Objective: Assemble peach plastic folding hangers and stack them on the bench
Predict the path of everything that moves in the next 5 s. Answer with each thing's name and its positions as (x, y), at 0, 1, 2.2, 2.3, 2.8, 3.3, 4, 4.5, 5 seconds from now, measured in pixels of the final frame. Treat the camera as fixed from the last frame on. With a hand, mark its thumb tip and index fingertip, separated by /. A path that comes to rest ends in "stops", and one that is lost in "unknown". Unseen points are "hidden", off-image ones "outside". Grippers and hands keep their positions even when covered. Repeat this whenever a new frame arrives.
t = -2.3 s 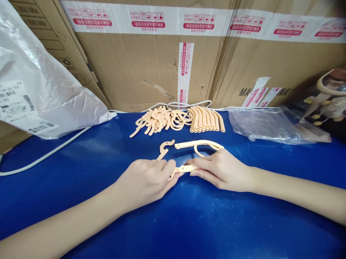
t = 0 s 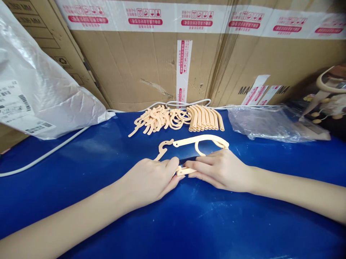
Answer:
peach folding hanger body with hook: (204, 151) (202, 155) (201, 156) (201, 156) (198, 157) (199, 159) (201, 163) (199, 163) (203, 159)
peach hooked hanger end piece: (178, 169) hidden hidden hidden hidden hidden (170, 189) (174, 177) (180, 165)
left hand: (179, 172)/(170, 177) (180, 172)/(167, 174) (187, 184)/(175, 177) (186, 181)/(174, 179) (186, 181)/(173, 181) (187, 188)/(172, 187) (178, 173)/(177, 174) (179, 168)/(182, 166) (179, 174)/(189, 169)
right hand: (193, 175)/(184, 166) (192, 174)/(184, 173) (190, 179)/(185, 171) (191, 181)/(184, 171) (199, 150)/(196, 150) (195, 152)/(198, 145) (198, 151)/(195, 146) (197, 147)/(195, 144) (199, 142)/(197, 136)

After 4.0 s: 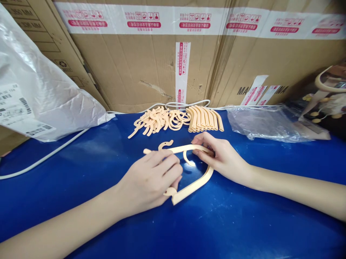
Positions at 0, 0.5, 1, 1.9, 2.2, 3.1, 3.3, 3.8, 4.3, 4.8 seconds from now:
peach folding hanger body with hook: (200, 164) (199, 164) (203, 160) (198, 154) (198, 154) (197, 155) (197, 155) (191, 161) (192, 167) (192, 183)
peach hooked hanger end piece: (169, 190) (173, 178) (179, 166) (187, 160) (190, 162) (191, 165) (193, 169) hidden hidden hidden
left hand: (177, 174)/(176, 175) (178, 169)/(182, 167) (179, 175)/(188, 170) (181, 180)/(185, 175) (181, 179)/(187, 177) (181, 178)/(186, 177) (182, 179)/(186, 177) (179, 179)/(193, 173) (185, 184)/(188, 176) (187, 209)/(192, 197)
right hand: (197, 152)/(194, 147) (196, 148)/(194, 145) (198, 143)/(196, 137) (196, 145)/(194, 139) (196, 146)/(193, 140) (194, 148)/(192, 142) (195, 148)/(191, 142) (194, 157)/(188, 150) (193, 159)/(187, 156) (189, 171)/(174, 151)

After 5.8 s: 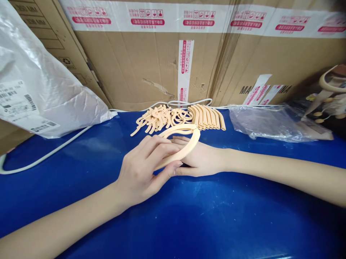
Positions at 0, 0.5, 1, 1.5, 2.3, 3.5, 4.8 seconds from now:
peach folding hanger body with hook: (177, 142) (184, 145) (185, 152) (189, 157) (188, 172) (174, 163) (177, 161)
peach hooked hanger end piece: hidden hidden hidden hidden (179, 154) (175, 145) (174, 143)
peach hooked hanger end piece: (186, 147) (206, 147) (224, 147) (221, 147) (216, 147) (210, 144) (212, 144)
left hand: (176, 160)/(179, 152) (179, 159)/(185, 152) (180, 162)/(186, 161) (180, 167)/(191, 167) (177, 166)/(184, 171) (172, 152)/(173, 156) (182, 171)/(191, 161)
right hand: (170, 176)/(155, 163) (214, 157)/(212, 169) (208, 149)/(215, 145) (210, 148)/(215, 150) (208, 157)/(211, 149) (210, 149)/(203, 146) (210, 150)/(203, 141)

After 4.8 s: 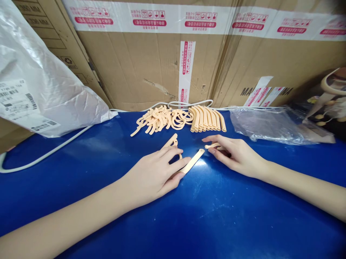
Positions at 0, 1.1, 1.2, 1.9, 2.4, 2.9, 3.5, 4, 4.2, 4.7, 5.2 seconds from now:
peach folding hanger body with hook: (177, 163) (182, 161) (183, 161) stops
peach hooked hanger end piece: (175, 144) (182, 145) (182, 145) (182, 146) (183, 146) (185, 147) (187, 148) (186, 147) (187, 148) stops
peach hooked hanger end piece: (212, 145) (209, 148) (209, 146) (207, 152) (209, 151) (213, 153) (212, 155) stops
left hand: (182, 173)/(191, 162) (184, 175)/(194, 160) (184, 174)/(195, 161) (185, 174)/(185, 170) (184, 171)/(185, 171) (185, 175)/(184, 174) (184, 176)/(184, 175) (186, 177)/(184, 173) (185, 176)/(185, 173) (185, 176)/(187, 173) (185, 178)/(185, 176)
right hand: (211, 152)/(203, 143) (210, 152)/(202, 148) (210, 150)/(202, 148) (210, 156)/(201, 153) (211, 154)/(204, 154) (207, 161)/(201, 157) (208, 162)/(201, 158) (207, 161)/(204, 159) (208, 162)/(206, 161) (209, 162)/(208, 156) (208, 163)/(208, 158)

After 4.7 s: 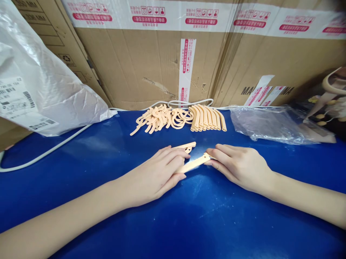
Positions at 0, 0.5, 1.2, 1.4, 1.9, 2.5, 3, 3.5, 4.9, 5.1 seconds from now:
right hand: (209, 162)/(208, 155) (208, 163)/(208, 158) (210, 162)/(205, 153) (210, 163)/(206, 152) (211, 163)/(205, 154) (210, 162)/(204, 157) (210, 162)/(206, 155) (210, 163)/(207, 155) (210, 164)/(204, 152) (209, 165)/(202, 152)

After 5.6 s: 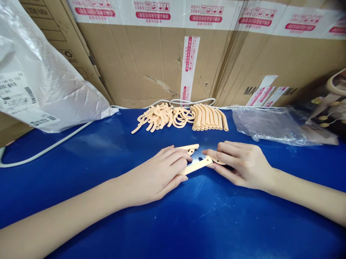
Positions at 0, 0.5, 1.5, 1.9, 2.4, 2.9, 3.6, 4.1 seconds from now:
peach folding hanger body with hook: (187, 163) (187, 163) (188, 164) (188, 164) (188, 163) (181, 170) (177, 168) (174, 166)
peach hooked hanger end piece: (190, 152) (191, 152) (192, 152) (192, 152) (192, 152) (190, 150) (181, 146) (176, 144)
peach hooked hanger end piece: (218, 161) (219, 161) (218, 162) (217, 163) (218, 164) (219, 178) (214, 155) (195, 157)
left hand: (187, 178)/(187, 178) (186, 177)/(186, 178) (188, 179)/(189, 179) (188, 177)/(189, 176) (187, 177)/(188, 177) (187, 175)/(181, 177) (170, 155)/(178, 159) (163, 153)/(173, 158)
right hand: (213, 164)/(205, 155) (213, 165)/(208, 157) (211, 167)/(204, 157) (213, 167)/(205, 158) (213, 166)/(206, 158) (212, 193)/(208, 184) (212, 181)/(204, 177) (211, 180)/(203, 178)

